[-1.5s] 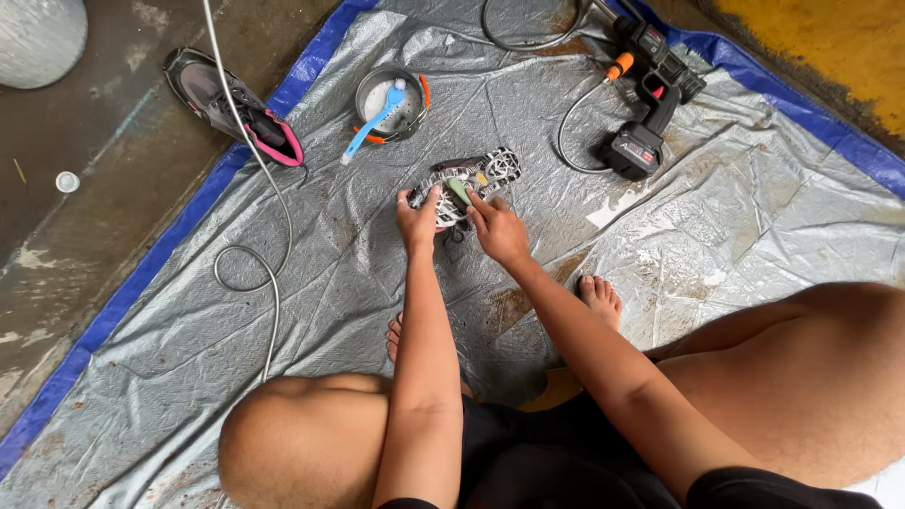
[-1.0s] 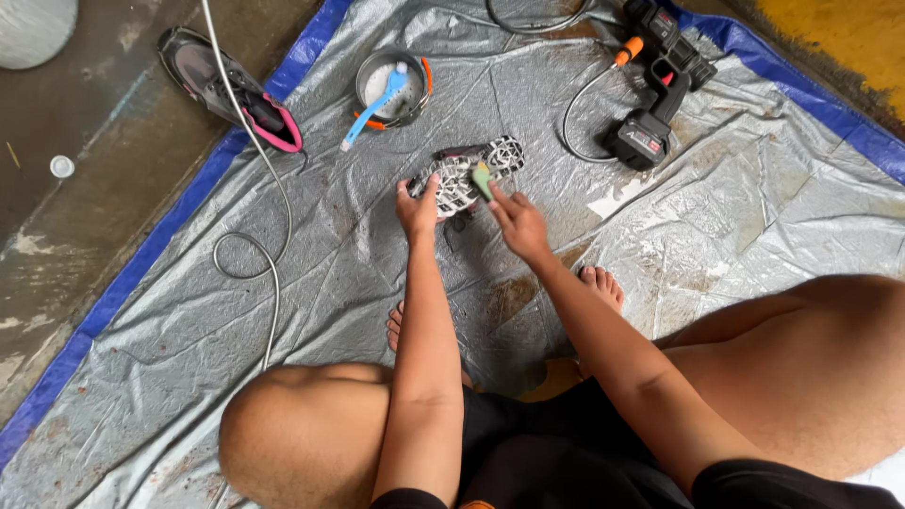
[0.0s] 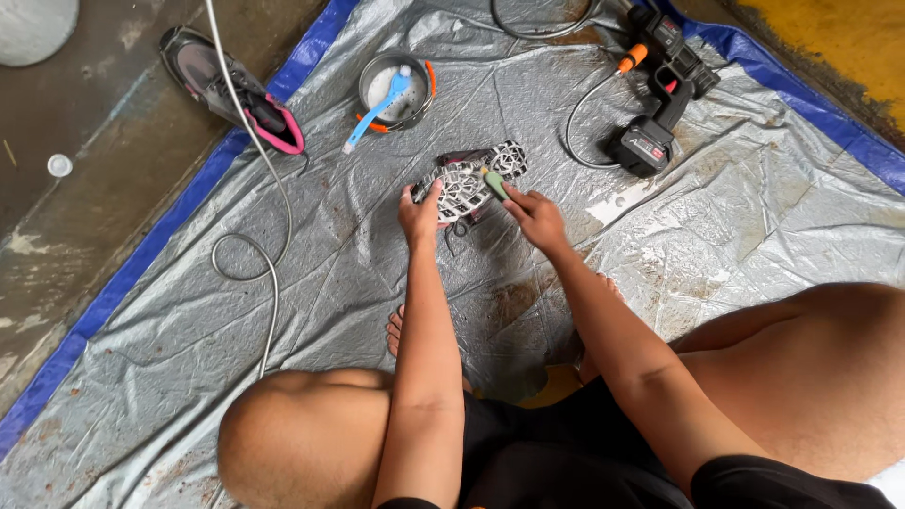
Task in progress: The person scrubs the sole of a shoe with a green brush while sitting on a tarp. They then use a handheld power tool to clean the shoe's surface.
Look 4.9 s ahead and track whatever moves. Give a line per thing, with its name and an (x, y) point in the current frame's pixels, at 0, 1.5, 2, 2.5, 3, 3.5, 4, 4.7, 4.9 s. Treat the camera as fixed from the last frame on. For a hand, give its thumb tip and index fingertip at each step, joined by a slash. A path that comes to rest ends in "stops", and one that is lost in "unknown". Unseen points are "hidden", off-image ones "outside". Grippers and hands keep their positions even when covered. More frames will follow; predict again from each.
soapy grey and pink sneaker: (470, 181) (485, 193) (482, 199) (477, 175) (472, 210) (466, 227) stops
green scrub brush: (501, 189) (494, 202) (517, 199) (520, 164) (504, 181) (487, 216) (478, 207) (455, 237) (449, 245)
left hand: (436, 180)/(415, 185) (494, 252)/(454, 206) (492, 247)/(456, 205) (482, 204)/(452, 188) (469, 192)/(456, 151) (454, 200)/(440, 168) (443, 194)/(435, 169) stops
right hand: (503, 203)/(501, 186) (496, 215)/(497, 192) (513, 213)/(521, 189) (483, 183)/(499, 193) (479, 207)/(495, 214) (485, 221)/(499, 211) (478, 205)/(503, 201) (450, 237)/(474, 223) (450, 243)/(469, 229)

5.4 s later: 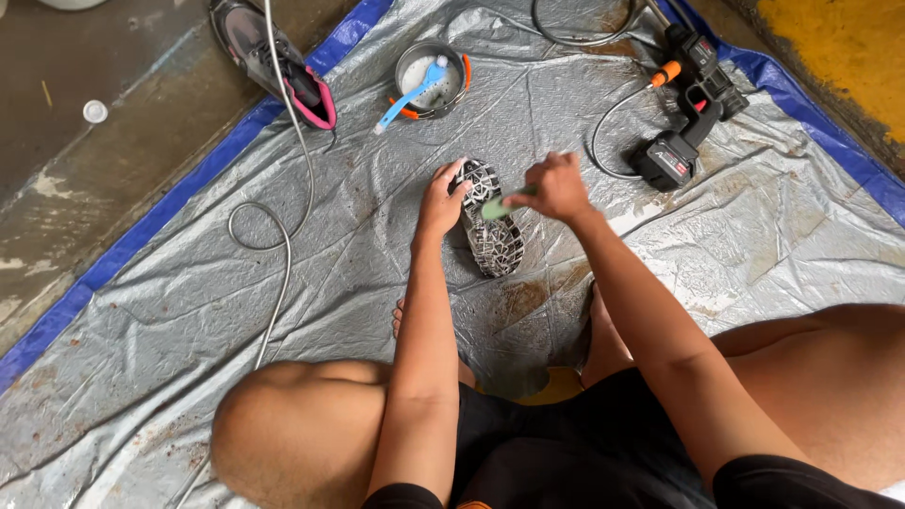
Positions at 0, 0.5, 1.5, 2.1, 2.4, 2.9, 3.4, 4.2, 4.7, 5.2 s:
soapy grey and pink sneaker: (488, 219) (486, 218) (491, 206) (494, 203) (496, 204) (500, 201) (494, 195) (485, 201) (489, 201) (493, 201)
green scrub brush: (506, 204) (510, 215) (503, 196) (521, 176) (515, 189) (524, 177) (529, 155) (497, 193) (507, 178) (515, 191)
left hand: (471, 183)/(465, 157) (467, 182)/(462, 156) (457, 152)/(451, 137) (486, 177)/(467, 149) (497, 167)/(484, 121) (498, 198)/(499, 136) (493, 199)/(499, 143) (489, 206)/(480, 150) stops
right hand: (507, 207)/(533, 192) (507, 215)/(531, 208) (502, 195)/(527, 184) (525, 178)/(547, 174) (516, 189)/(535, 186) (523, 177)/(546, 175) (529, 155)/(553, 148) (489, 194)/(516, 179) (510, 175)/(535, 168) (517, 192)/(543, 188)

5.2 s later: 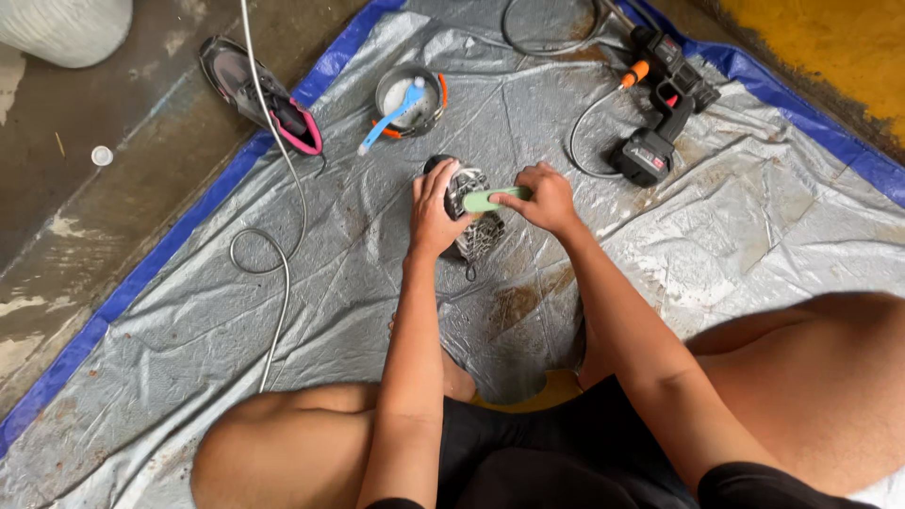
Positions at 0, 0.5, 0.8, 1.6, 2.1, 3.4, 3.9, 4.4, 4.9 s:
soapy grey and pink sneaker: (471, 211) (463, 209) (465, 211) (466, 209) (467, 209) (455, 217) (449, 215) (460, 230) (432, 179)
green scrub brush: (492, 199) (493, 184) (492, 202) (475, 183) (478, 205) (518, 231) (513, 252) (485, 205) (463, 200)
left hand: (468, 214)/(457, 162) (463, 209)/(448, 160) (467, 209)/(455, 160) (463, 218)/(454, 158) (467, 219)/(456, 157) (459, 200)/(425, 159) (445, 218)/(424, 168) (453, 191)/(434, 188) (420, 181)/(387, 157)
right hand: (494, 201)/(520, 195) (494, 185)/(509, 202) (492, 200)/(504, 225) (476, 181)/(494, 199) (477, 207)/(495, 214) (516, 231)/(528, 245) (514, 243)/(527, 256) (482, 201)/(490, 227) (461, 200)/(479, 222)

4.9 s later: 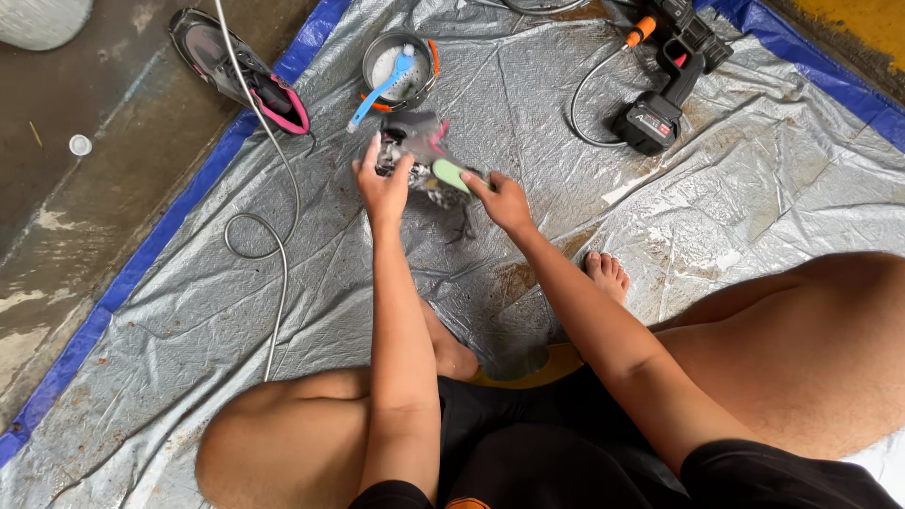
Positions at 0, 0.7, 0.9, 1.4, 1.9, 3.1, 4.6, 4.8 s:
soapy grey and pink sneaker: (424, 158) (425, 151) (425, 151) (403, 183) (403, 191) (412, 191) (424, 166) (427, 162)
green scrub brush: (458, 178) (469, 184) (470, 181) (493, 184) (469, 193) (486, 182) (455, 175) (458, 163)
left hand: (411, 161)/(376, 137) (415, 181)/(391, 129) (414, 179)/(389, 131) (390, 212)/(350, 189) (401, 227)/(356, 207) (403, 228)/(362, 203) (426, 199)/(387, 157) (432, 195)/(394, 150)
right hand: (455, 179)/(476, 200) (476, 181)/(490, 202) (472, 180)/(485, 202) (492, 187)/(506, 209) (467, 195)/(486, 211) (481, 192)/(488, 184) (447, 186)/(456, 175) (451, 177)/(456, 170)

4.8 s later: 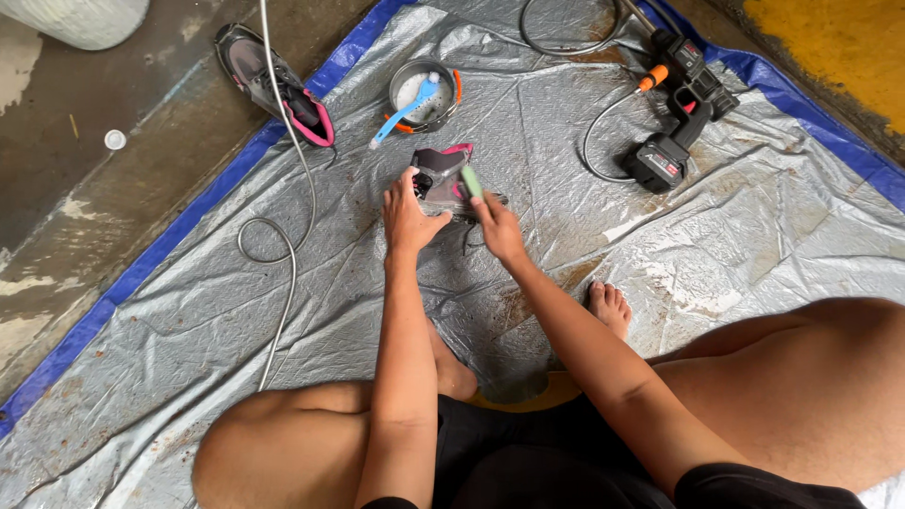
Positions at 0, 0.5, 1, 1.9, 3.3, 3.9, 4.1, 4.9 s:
green scrub brush: (475, 187) (486, 184) (490, 201) (455, 191) (516, 205) (515, 204) (465, 200) (492, 206)
left hand: (448, 216)/(415, 170) (463, 215)/(430, 162) (454, 206)/(429, 162) (453, 216)/(431, 165) (443, 216)/(422, 166) (439, 215)/(417, 167) (437, 211)/(415, 165) (454, 212)/(433, 154)
right hand: (468, 200)/(472, 194) (474, 192)/(482, 183) (481, 217)/(491, 204) (456, 207)/(462, 186) (515, 215)/(521, 207) (510, 212)/(516, 204) (461, 213)/(471, 197) (488, 225)/(500, 203)

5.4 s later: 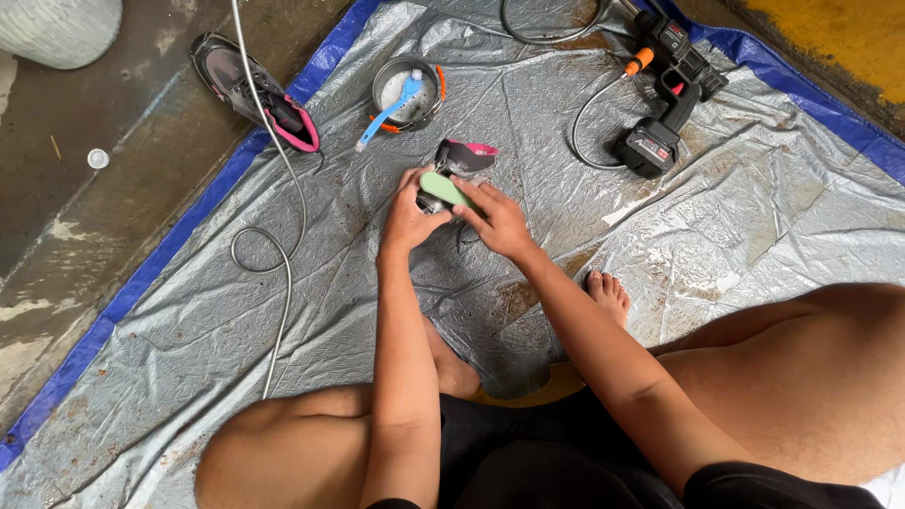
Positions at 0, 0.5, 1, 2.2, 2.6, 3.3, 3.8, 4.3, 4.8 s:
soapy grey and pink sneaker: (455, 178) (448, 180) (455, 193) (473, 193) (486, 188) (484, 209) (500, 202) (481, 198) (477, 180)
green scrub brush: (447, 192) (465, 195) (468, 173) (537, 153) (526, 130) (510, 144) (536, 137) (520, 141) (466, 171)
left hand: (454, 213)/(434, 166) (451, 212)/(426, 167) (458, 209)/(436, 160) (469, 220)/(458, 170) (496, 231)/(481, 172) (493, 199)/(471, 161) (507, 189)/(501, 190) (470, 174)/(470, 173) (456, 166)/(449, 163)
right hand: (455, 210)/(453, 179) (471, 215)/(472, 187) (471, 191)/(477, 167) (498, 169)/(510, 168) (497, 154)/(505, 153) (490, 167)/(491, 169) (509, 168)/(521, 162) (491, 172)/(523, 149) (464, 185)/(470, 155)

